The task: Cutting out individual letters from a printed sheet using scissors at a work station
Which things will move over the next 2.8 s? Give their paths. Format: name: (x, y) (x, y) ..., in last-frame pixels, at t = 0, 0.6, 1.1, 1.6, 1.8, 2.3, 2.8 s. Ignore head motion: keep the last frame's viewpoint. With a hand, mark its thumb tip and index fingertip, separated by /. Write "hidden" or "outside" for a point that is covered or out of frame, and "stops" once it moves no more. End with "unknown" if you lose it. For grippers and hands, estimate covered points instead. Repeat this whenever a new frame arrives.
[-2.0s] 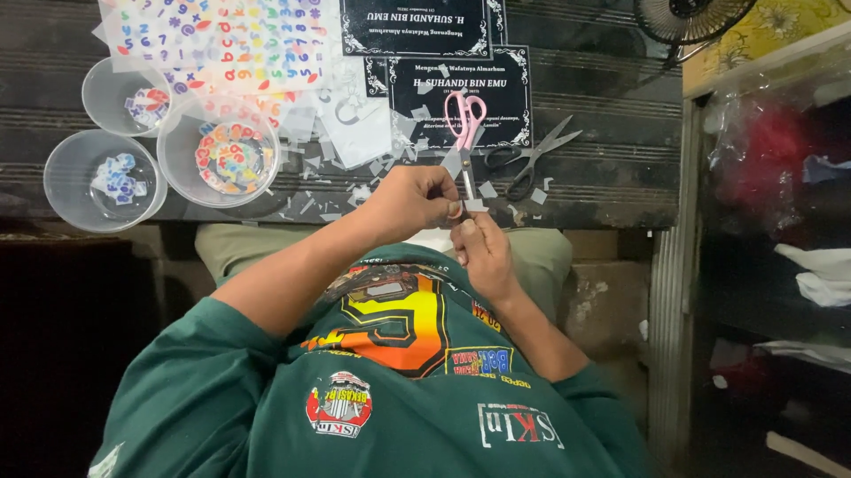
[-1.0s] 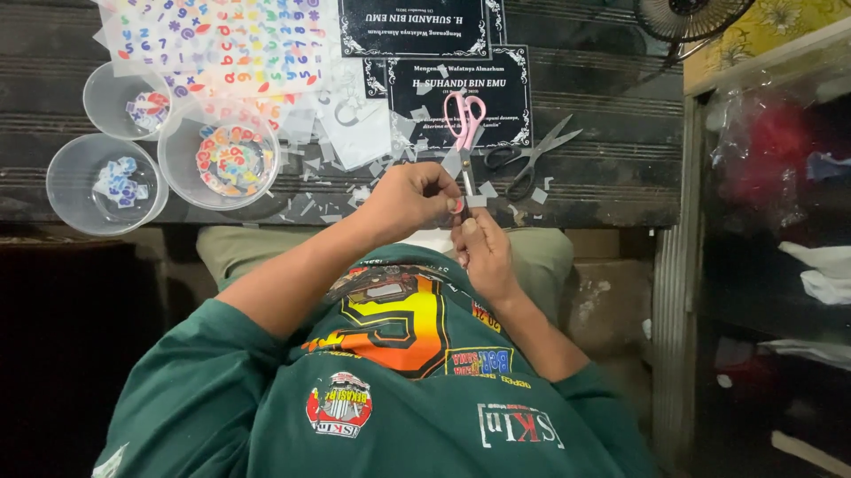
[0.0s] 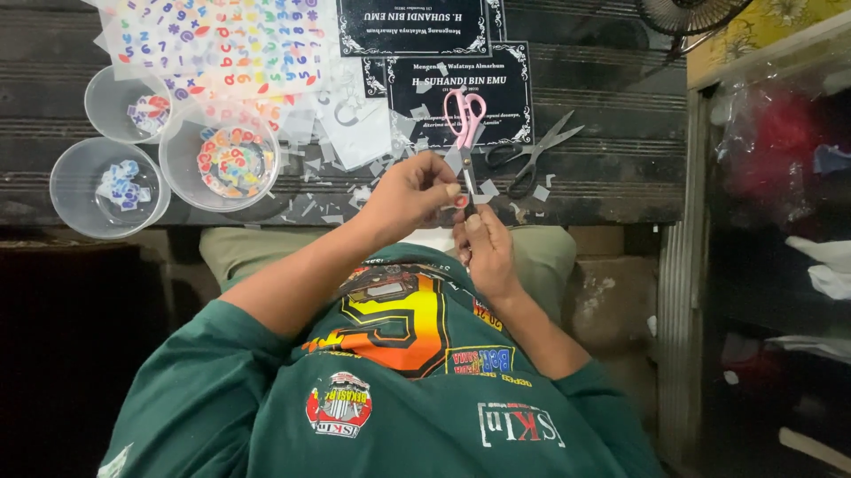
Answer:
small red letter cutout: (461, 200) (464, 199) (459, 196) (460, 200) (462, 203) (461, 204) (409, 162)
left hand: (457, 196)/(454, 188) (464, 203)/(460, 204) (452, 190)/(446, 201) (455, 198)/(454, 206) (456, 200)/(454, 209) (460, 201)/(449, 208) (410, 162)/(409, 167)

